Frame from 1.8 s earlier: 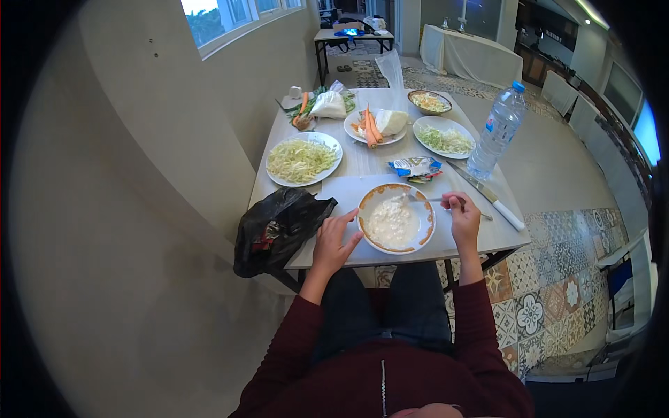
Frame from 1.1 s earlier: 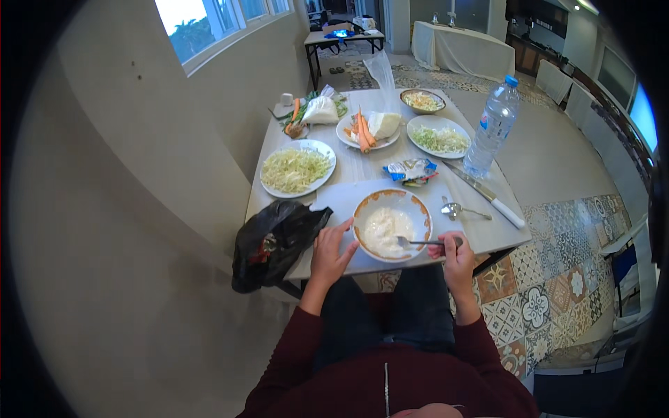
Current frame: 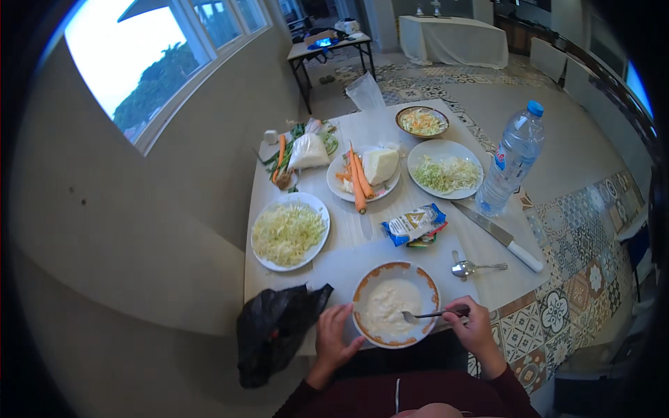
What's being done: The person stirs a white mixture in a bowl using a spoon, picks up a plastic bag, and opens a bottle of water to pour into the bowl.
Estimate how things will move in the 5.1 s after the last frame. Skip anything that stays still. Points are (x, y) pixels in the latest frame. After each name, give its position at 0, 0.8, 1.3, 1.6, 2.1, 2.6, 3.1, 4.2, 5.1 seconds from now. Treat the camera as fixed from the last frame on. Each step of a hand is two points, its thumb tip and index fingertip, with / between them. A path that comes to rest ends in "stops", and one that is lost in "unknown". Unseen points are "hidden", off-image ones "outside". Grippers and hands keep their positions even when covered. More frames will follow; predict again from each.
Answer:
metal fork: (433, 315) (442, 318) (438, 295) (432, 313) (430, 294) (425, 312) (402, 322) (428, 297) (428, 289)
right hand: (444, 315)/(449, 308) (457, 319)/(458, 316) (454, 302)/(456, 297) (448, 311)/(450, 307) (445, 301)/(446, 296) (437, 309)/(438, 306) (414, 329)/(410, 329) (436, 303)/(436, 300) (438, 295)/(438, 291)

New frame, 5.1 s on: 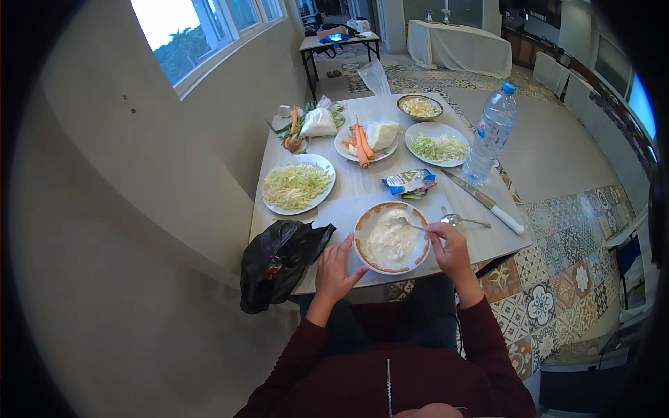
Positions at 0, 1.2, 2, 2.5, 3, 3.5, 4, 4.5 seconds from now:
metal fork: (420, 228) (406, 238) (410, 237) (434, 246) (431, 248) (430, 237) (419, 240) (432, 236)
right hand: (430, 234)/(429, 230) (420, 242)/(418, 238) (425, 242)/(423, 239) (446, 244)/(446, 242) (443, 242)/(441, 241) (441, 232)/(442, 231) (430, 235)/(430, 233) (443, 233)/(443, 232)

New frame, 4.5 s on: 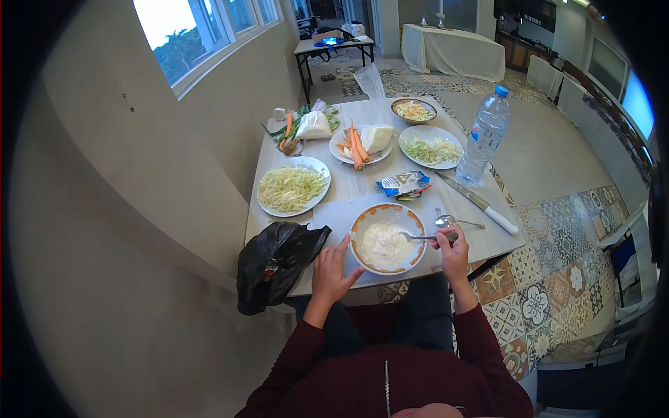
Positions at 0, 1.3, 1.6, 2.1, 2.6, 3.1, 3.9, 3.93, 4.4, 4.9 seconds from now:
metal fork: (426, 237) (417, 247) (410, 256) (410, 257) (399, 267) (396, 268) (406, 248) (406, 252) (404, 256) (430, 250)
right hand: (437, 233)/(438, 233) (427, 248)/(428, 246) (426, 256)/(427, 253) (420, 258)/(422, 256) (420, 277)/(416, 273) (414, 278)/(410, 274) (421, 248)/(419, 247) (424, 250)/(421, 249) (422, 261)/(417, 257) (441, 251)/(439, 250)

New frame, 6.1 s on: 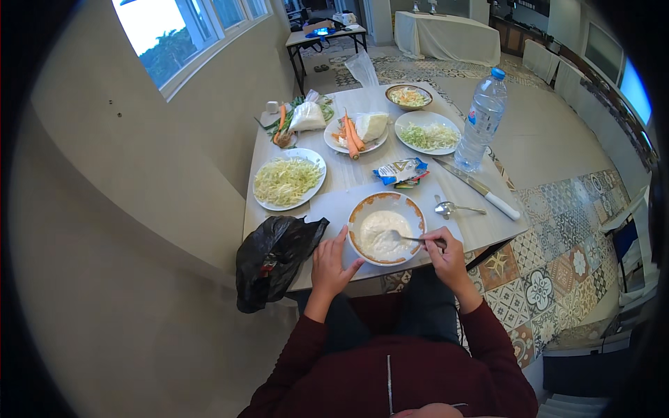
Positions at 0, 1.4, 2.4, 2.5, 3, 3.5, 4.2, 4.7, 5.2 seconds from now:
metal fork: (417, 239) (419, 232) (405, 227) (409, 223) (420, 236) (420, 233) (419, 220) stops
right hand: (427, 242)/(426, 240) (428, 216)/(428, 216) (422, 216)/(422, 218) (424, 214)/(424, 215) (432, 228)/(431, 229) (433, 229)/(433, 229) (428, 220)/(428, 219) (433, 220)/(433, 220) (432, 225)/(432, 223)

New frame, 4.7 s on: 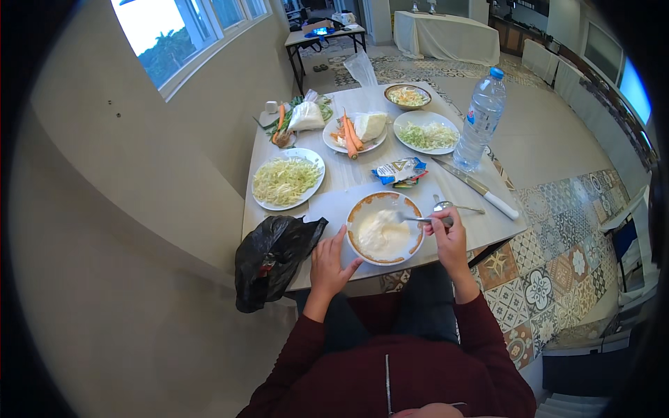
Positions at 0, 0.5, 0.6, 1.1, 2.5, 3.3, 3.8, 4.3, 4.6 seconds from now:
metal fork: (422, 219) (422, 221) (421, 225) (412, 235) (416, 246) (415, 249) (420, 246) (414, 234) (425, 233)
right hand: (432, 220)/(432, 219) (431, 224)/(431, 223) (428, 227)/(428, 225) (425, 229)/(424, 228) (427, 245)/(427, 245) (437, 247)/(431, 245) (442, 247)/(434, 244) (425, 228)/(429, 226) (434, 227)/(438, 225)

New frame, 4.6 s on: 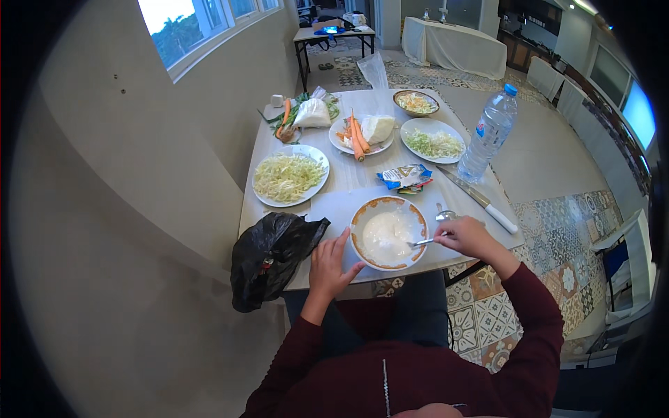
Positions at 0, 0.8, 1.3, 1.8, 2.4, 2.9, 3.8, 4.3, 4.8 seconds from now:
metal fork: (428, 240) (419, 246) (411, 242) (415, 235) (416, 249) (412, 250) (418, 248) (408, 247) (408, 238)
right hand: (437, 236)/(440, 233) (429, 241)/(432, 239) (423, 240)/(424, 238) (423, 240)/(423, 241) (427, 242)/(429, 242) (426, 243)/(428, 242) (424, 244)/(426, 245) (419, 242)/(419, 240) (417, 241)/(418, 239)

